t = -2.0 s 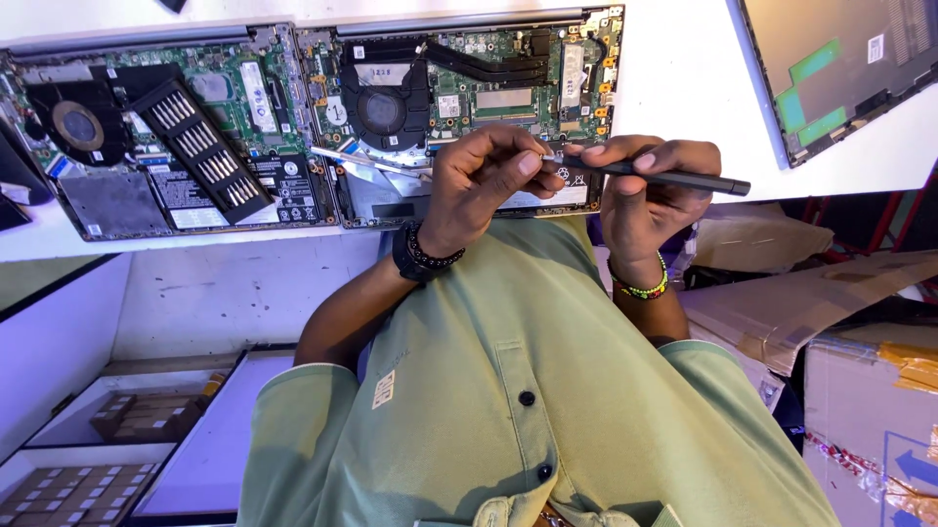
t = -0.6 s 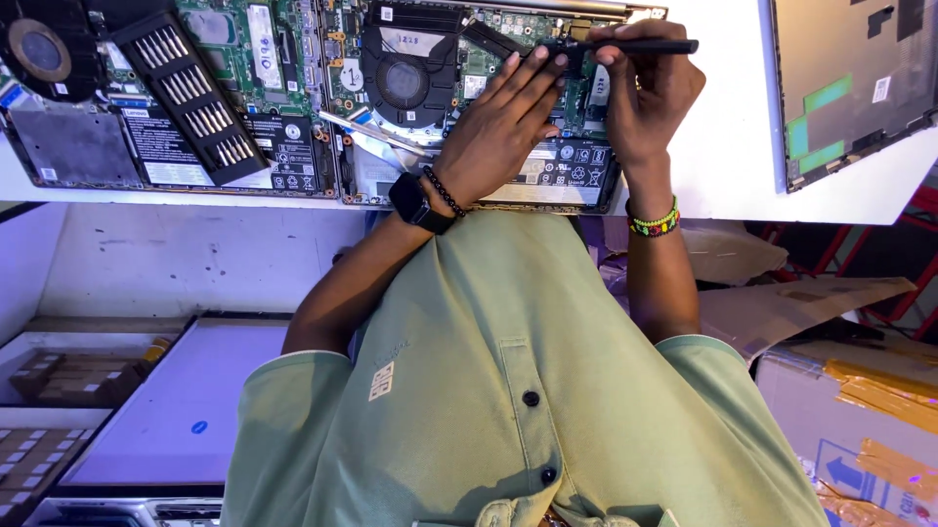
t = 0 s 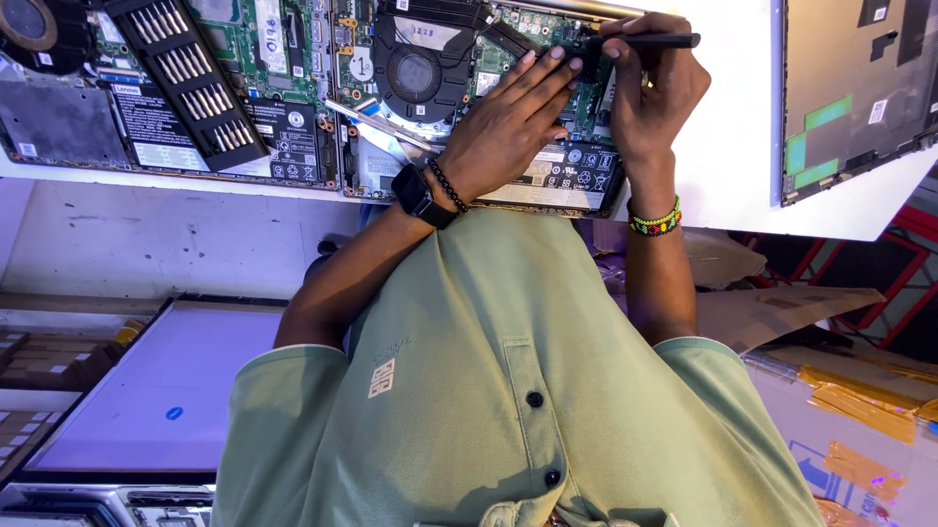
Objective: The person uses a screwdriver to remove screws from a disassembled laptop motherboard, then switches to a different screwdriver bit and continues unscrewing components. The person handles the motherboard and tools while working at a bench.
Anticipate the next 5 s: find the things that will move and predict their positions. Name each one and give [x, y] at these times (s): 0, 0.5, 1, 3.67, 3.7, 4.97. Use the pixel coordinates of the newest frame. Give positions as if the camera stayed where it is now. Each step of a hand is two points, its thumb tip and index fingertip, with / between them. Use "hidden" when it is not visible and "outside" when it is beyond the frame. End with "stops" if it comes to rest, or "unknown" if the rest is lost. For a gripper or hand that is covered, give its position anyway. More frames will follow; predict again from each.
open laptop with white-labelled fan: [481, 100] [487, 103] [487, 103] [488, 98] [485, 93] [494, 70]
left hand: [570, 133]/[577, 83] [636, 62]/[648, 13] [618, 31]/[662, 32] [442, 76]/[467, 34] [448, 74]/[468, 26] [433, 109]/[419, 60]

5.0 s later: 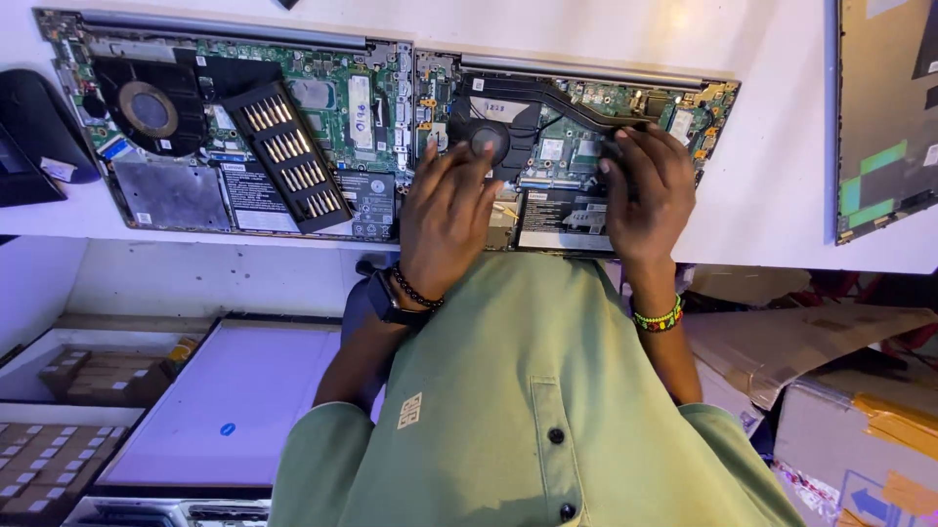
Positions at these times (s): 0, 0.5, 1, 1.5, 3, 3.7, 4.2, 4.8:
silver precision knife: [430, 178] [430, 178] [430, 178] [430, 178] [463, 180] [736, 274] [653, 219] [651, 215]
open laptop with white-labelled fan: [564, 154] [575, 174] [561, 167] [585, 185] [538, 208] [551, 202] [559, 179] [569, 184]
left hand: [504, 184]/[494, 144] [550, 215]/[552, 189] [539, 167]/[580, 127] [615, 215]/[608, 184] [393, 301]/[403, 288] [503, 243]/[505, 208] [496, 181]/[503, 157] [501, 209]/[498, 203]
right hand: [602, 159]/[615, 132] [629, 177]/[631, 149] [721, 218]/[720, 205] [678, 234]/[714, 191] [469, 229]/[480, 204] [713, 309]/[715, 289] [610, 265]/[639, 240] [609, 259]/[630, 234]

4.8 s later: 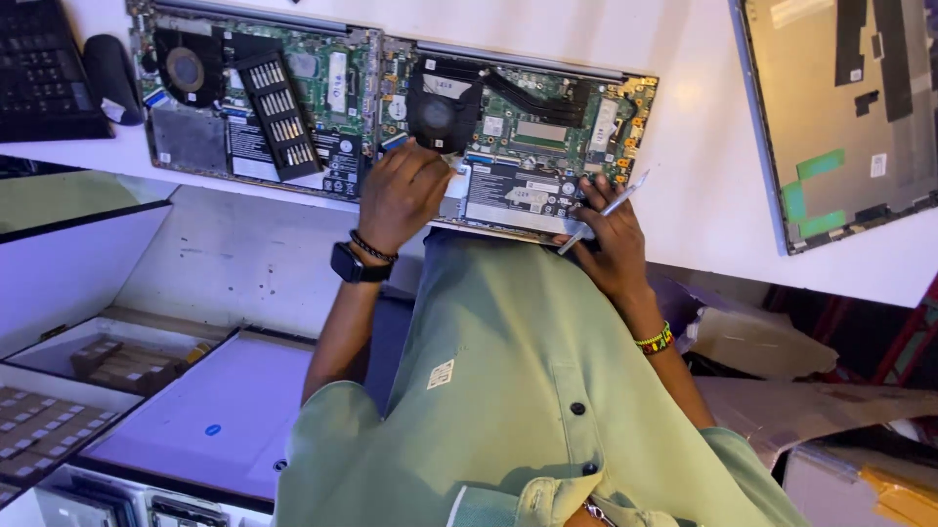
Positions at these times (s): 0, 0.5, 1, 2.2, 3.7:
silver precision knife: [605, 211] [633, 217] [726, 232] [665, 240] [393, 95]
open laptop with white-labelled fan: [506, 146] [516, 146] [598, 178] [590, 168] [602, 183]
black heatsink with heat pipes: hidden outside hidden outside [363, 35]
left hand: [451, 170]/[448, 163] [451, 194]/[428, 165] [482, 221]/[491, 207] outside [198, 84]/[181, 36]
right hand: [553, 236]/[572, 212] [577, 248]/[615, 223] [664, 261]/[700, 240] [627, 249]/[643, 211] [370, 78]/[381, 66]

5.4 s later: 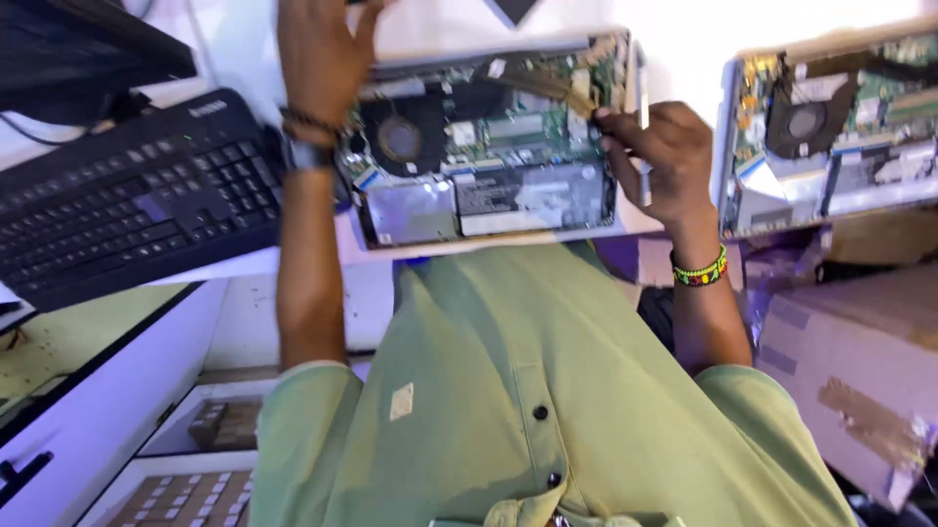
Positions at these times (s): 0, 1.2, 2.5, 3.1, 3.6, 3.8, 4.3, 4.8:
silver precision knife: [643, 132] [501, 86] [492, 93] [497, 87] [588, 63] [584, 89] stops
black heatsink with heat pipes: [528, 83] [437, 86] [435, 80] [437, 76] [458, 83] [476, 89] stops
left hand: [380, 6]/outside [345, 90]/[362, 73] [363, 91]/[372, 74] [386, 109]/[391, 85] [435, 113]/[423, 87] [450, 117]/[465, 91] [487, 100]/[497, 85] [496, 108]/[515, 87]
right hand: [607, 132]/[598, 117] [467, 101]/[468, 91] [476, 102]/[469, 96] [479, 93]/[474, 95] [547, 68]/[550, 70] [542, 100]/[548, 94] [539, 92]/[542, 94] [550, 89]/[551, 97]

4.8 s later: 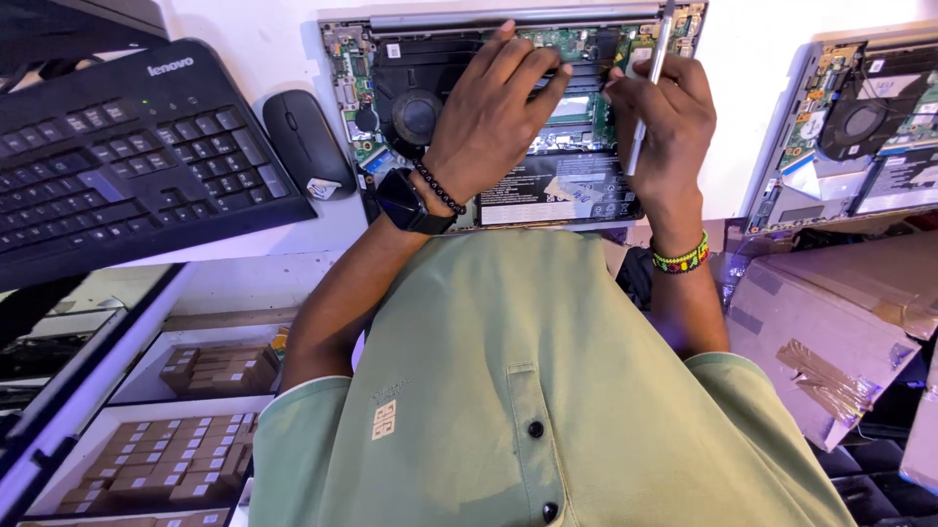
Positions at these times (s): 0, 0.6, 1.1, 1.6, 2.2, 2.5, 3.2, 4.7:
silver precision knife: [651, 88] [693, 88] [716, 107] [719, 114] [671, 146] [670, 156] [637, 178] [650, 142]
black heatsink with heat pipes: [516, 62] [495, 58] [492, 56] [502, 63] stops
left hand: [537, 87]/[566, 66] [577, 80]/[588, 62] [577, 79]/[593, 61] [601, 240]/[619, 230] [440, 192]/[454, 174] [462, 162]/[457, 122] [430, 152]/[468, 114] [433, 141]/[470, 113]
right hand: [611, 75]/[611, 86] [645, 70]/[648, 75] [673, 85]/[672, 92] [681, 104]/[671, 101] [631, 142]/[628, 131] [632, 149]/[631, 141] [597, 172]/[600, 162] [598, 155]/[614, 127]

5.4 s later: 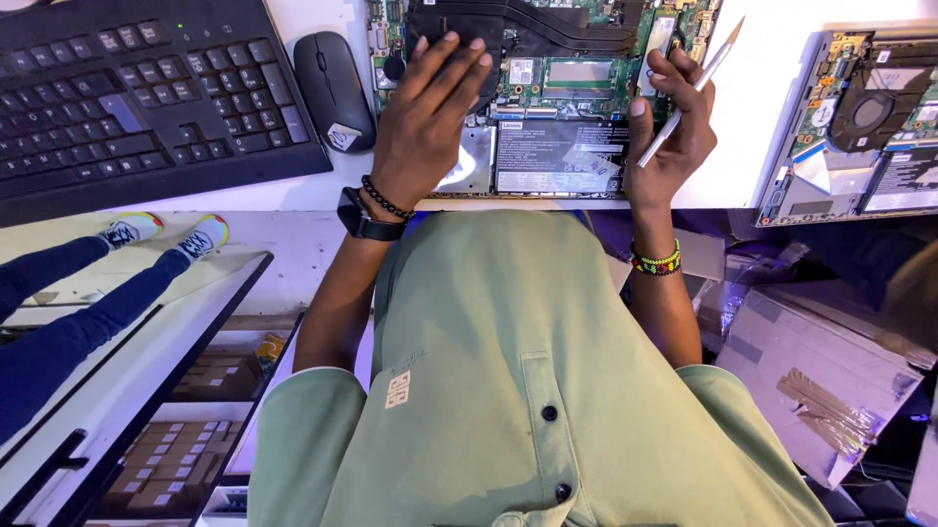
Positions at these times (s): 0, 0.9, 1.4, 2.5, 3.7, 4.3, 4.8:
silver precision knife: [690, 94] [691, 95] [758, 134] hidden hidden outside outside
left hand: [460, 89]/[489, 56] [435, 115]/[481, 80] [479, 114]/[487, 77] [512, 137]/[522, 110] [453, 178]/[455, 158] [466, 172]/[470, 150] [414, 197]/[417, 179]
right hand: [641, 101]/[654, 84] [646, 100]/[657, 84] [747, 138]/[796, 101] [695, 115]/[719, 98] [748, 82]/[759, 58] outside outside

